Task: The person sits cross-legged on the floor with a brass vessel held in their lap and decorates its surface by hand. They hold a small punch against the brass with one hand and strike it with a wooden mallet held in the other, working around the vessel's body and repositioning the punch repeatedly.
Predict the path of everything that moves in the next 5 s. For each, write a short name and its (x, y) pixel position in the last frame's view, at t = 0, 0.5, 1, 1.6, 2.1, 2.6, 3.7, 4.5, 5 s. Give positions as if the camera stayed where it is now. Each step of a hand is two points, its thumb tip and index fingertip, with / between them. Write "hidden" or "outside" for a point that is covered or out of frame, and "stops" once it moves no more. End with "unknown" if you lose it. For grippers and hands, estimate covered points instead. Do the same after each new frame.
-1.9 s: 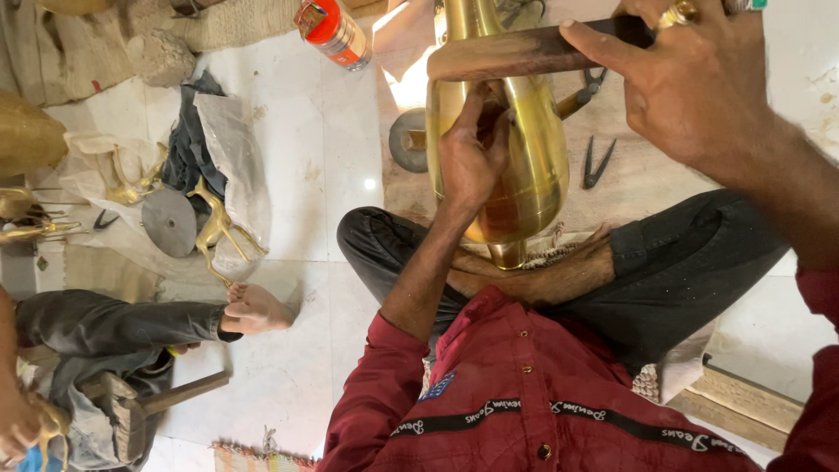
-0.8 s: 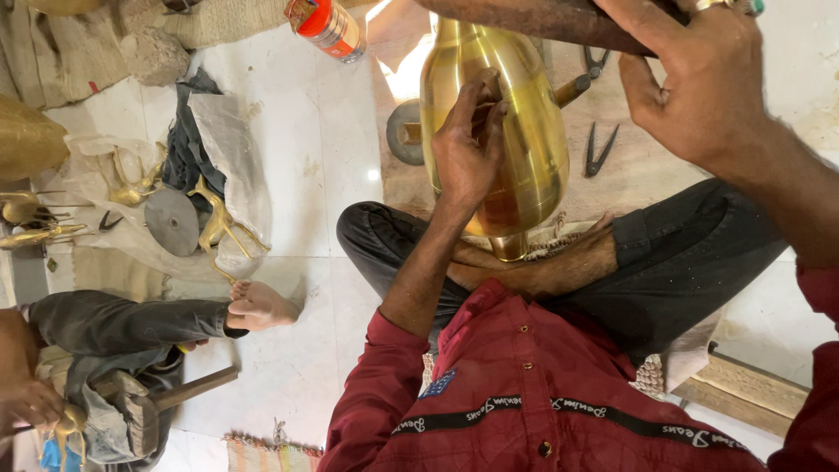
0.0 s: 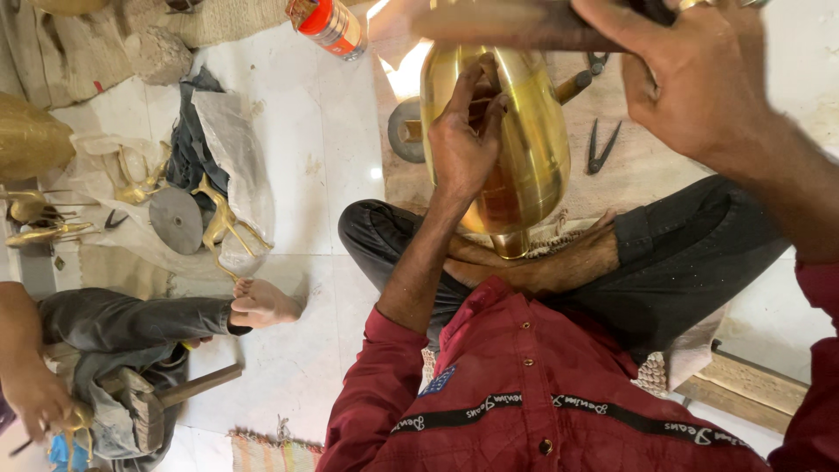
flat wooden mallet stick: (551, 25) (554, 27) (580, 23) (588, 22) (582, 22) (610, 27) (585, 87) (599, 39) (615, 37)
small metal punch: (490, 73) (497, 72) (496, 77) (502, 69) (507, 66) (517, 67) (508, 76) (516, 78) (516, 82)
left hand: (498, 103)/(481, 59) (503, 102)/(488, 59) (502, 105)/(488, 64) (499, 101)/(490, 54) (506, 95)/(501, 52) (510, 97)/(511, 50) (512, 98)/(509, 67) (511, 104)/(512, 54) (513, 105)/(510, 59)
right hand: (645, 51)/(588, 7) (637, 52)/(604, 5) (633, 59)/outside (636, 59)/(604, 8) (644, 55)/(615, 9) (653, 69)/(639, 18) (624, 131)/(622, 82) (651, 84)/(646, 32) (628, 79)/(637, 16)

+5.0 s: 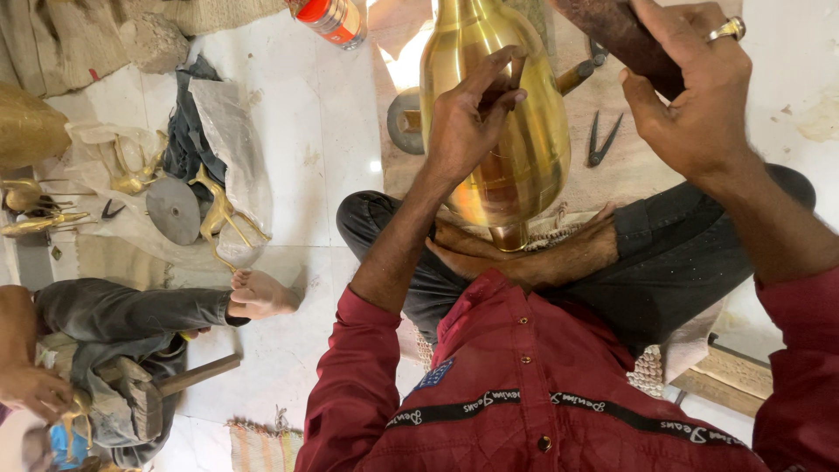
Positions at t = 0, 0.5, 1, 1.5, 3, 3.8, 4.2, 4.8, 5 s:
flat wooden mallet stick: (617, 28) (617, 28) (639, 25) (650, 25) (670, 56) (670, 77) (673, 80) (634, 79) (615, 78)
small metal punch: (516, 73) (520, 73) (525, 63) (526, 60) (547, 72) (552, 79) stops
left hand: (514, 97)/(511, 50) (511, 100)/(514, 53) (519, 92)/(523, 42) (524, 88)/(524, 36) (532, 97)/(552, 49) (535, 102)/(560, 56) (528, 95)/(562, 60) (540, 102)/(566, 59) (538, 99)/(566, 57)
right hand: (630, 70)/(640, 6) (632, 66)/(623, 17) (645, 71)/(634, 17) (652, 73)/(641, 16) (644, 114)/(669, 55) (637, 134)/(682, 78) (642, 141)/(678, 91) (642, 140)/(676, 83) (647, 142)/(667, 85)

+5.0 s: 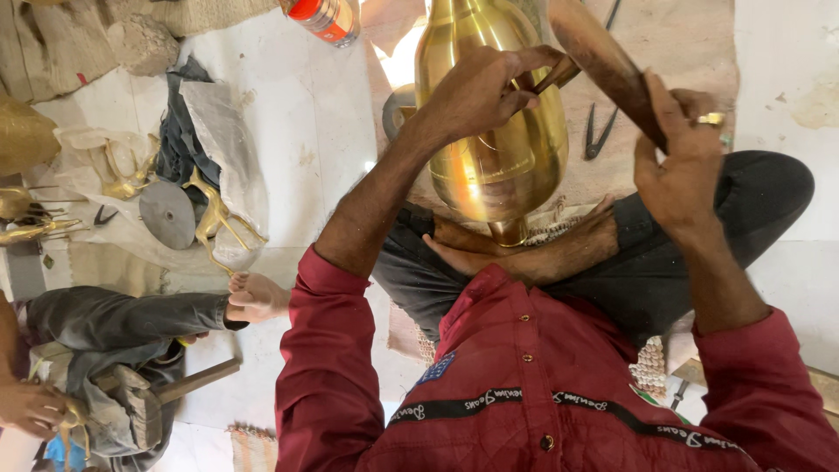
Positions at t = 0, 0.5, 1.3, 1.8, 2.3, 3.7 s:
flat wooden mallet stick: (610, 71) (609, 67) (626, 60) (622, 50) (599, 45) (622, 37)
small metal punch: (552, 76) (552, 77) (545, 77) (540, 77) (531, 77) (511, 94)
left hand: (534, 93)/(561, 50) (535, 94)/(560, 55) (532, 101)/(550, 56) (527, 103)/(538, 56) (523, 104)/(531, 57) (506, 119)/(505, 78)
right hand: (643, 134)/(662, 76) (645, 129)/(665, 75) (648, 119)/(671, 55) (652, 104)/(670, 37) (642, 95)/(651, 36) (641, 76)/(609, 27)

